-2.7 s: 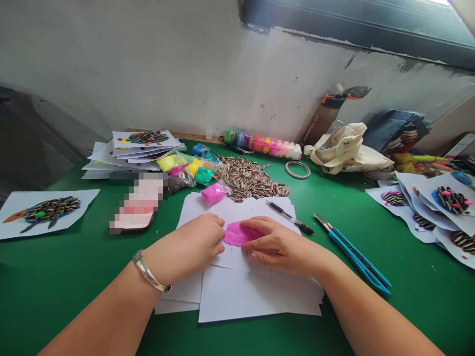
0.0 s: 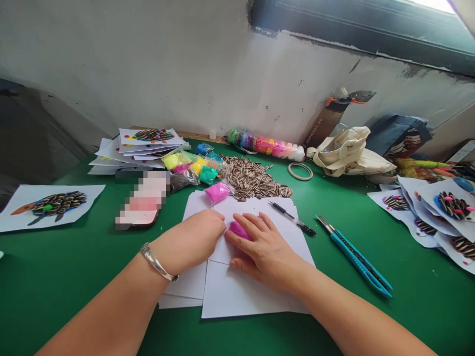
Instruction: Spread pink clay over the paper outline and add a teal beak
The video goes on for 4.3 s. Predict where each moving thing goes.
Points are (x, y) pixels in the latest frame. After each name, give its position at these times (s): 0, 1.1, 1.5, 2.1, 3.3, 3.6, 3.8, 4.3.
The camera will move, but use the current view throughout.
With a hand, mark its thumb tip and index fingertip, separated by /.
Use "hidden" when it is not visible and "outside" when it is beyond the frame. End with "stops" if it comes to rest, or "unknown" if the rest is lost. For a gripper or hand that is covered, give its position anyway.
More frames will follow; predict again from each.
right hand: (233, 261)/(225, 235) (233, 263)/(225, 234) (231, 267)/(223, 237) (232, 265)/(226, 241) (233, 250)/(230, 232) (231, 249)/(228, 229) stops

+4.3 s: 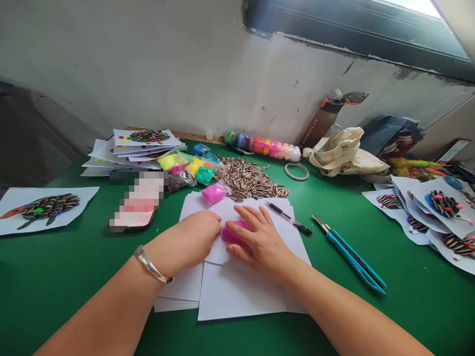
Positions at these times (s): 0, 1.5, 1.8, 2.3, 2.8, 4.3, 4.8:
right hand: (229, 248)/(226, 229) (228, 248)/(225, 227) (229, 244)/(228, 227) (234, 242)/(232, 229) (233, 244)/(230, 225) (243, 265)/(233, 236) (247, 262)/(237, 235)

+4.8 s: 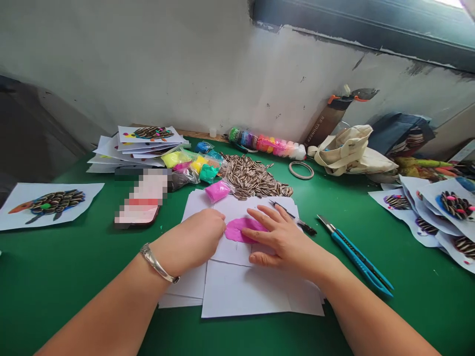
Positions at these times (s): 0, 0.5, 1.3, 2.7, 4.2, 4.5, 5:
left hand: (221, 232)/(216, 246) (221, 232)/(215, 245) (221, 232)/(215, 246) (237, 239)/(242, 226) (254, 266)/(254, 232) stops
right hand: (250, 260)/(240, 233) (247, 257)/(238, 233) (244, 260)/(235, 232) (250, 252)/(249, 221) (258, 255)/(257, 229) stops

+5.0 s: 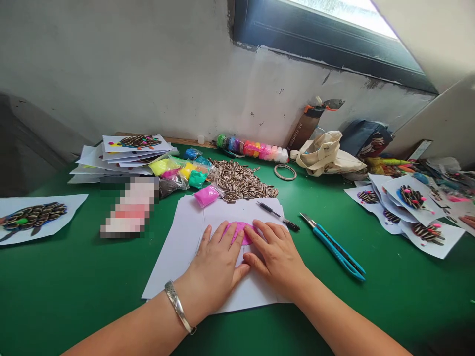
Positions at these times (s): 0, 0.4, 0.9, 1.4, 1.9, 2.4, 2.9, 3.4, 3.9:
right hand: (247, 253)/(246, 228) (248, 250)/(248, 226) (250, 247)/(250, 225) (251, 250)/(252, 226) (254, 250)/(254, 228) (255, 250)/(252, 232) (255, 247)/(252, 235) (253, 250)/(249, 234) (252, 252)/(248, 231)

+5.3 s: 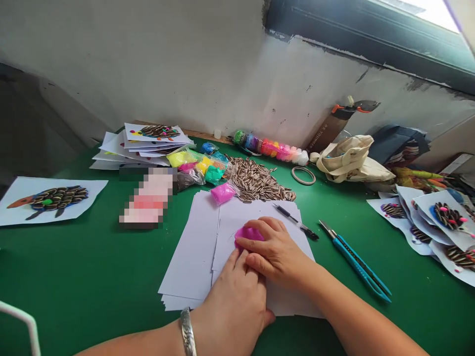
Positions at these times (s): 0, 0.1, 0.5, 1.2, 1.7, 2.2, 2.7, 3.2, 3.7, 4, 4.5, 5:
small white paper with drawn outline: (226, 245) (226, 245) (226, 245) (226, 245) (226, 245) (226, 245) (226, 245) (226, 245) (226, 245) (226, 245) (226, 245) (246, 244)
left hand: (277, 313)/(269, 273) (275, 315)/(270, 276) (277, 314)/(271, 270) (277, 312)/(266, 273) (276, 311)/(265, 269) (276, 311)/(264, 269) (277, 310)/(268, 266) (279, 311)/(270, 265) (276, 311)/(265, 268) (275, 309)/(266, 267) (277, 311)/(266, 264) (274, 301)/(267, 260)
right hand: (246, 257)/(235, 244) (243, 257)/(234, 244) (245, 254)/(238, 241) (243, 250)/(236, 239) (243, 249)/(236, 238) (243, 250)/(235, 239) (244, 252)/(235, 239) (247, 251)/(237, 237) (249, 247)/(242, 233) (252, 247)/(245, 231) (258, 239)/(249, 227) (268, 229)/(259, 227)

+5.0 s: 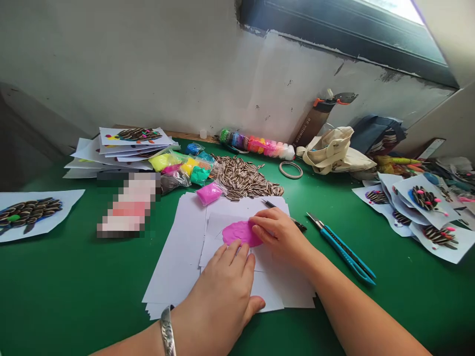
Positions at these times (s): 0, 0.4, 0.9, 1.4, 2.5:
left hand: (263, 298)/(256, 258) (255, 268)/(258, 251) (252, 274)/(252, 246) (253, 272)/(250, 248) (252, 272)/(251, 251)
right hand: (255, 226)/(246, 225) (253, 227)/(244, 226) (256, 206)/(245, 205) (239, 201)/(236, 206) (239, 205)/(239, 210)

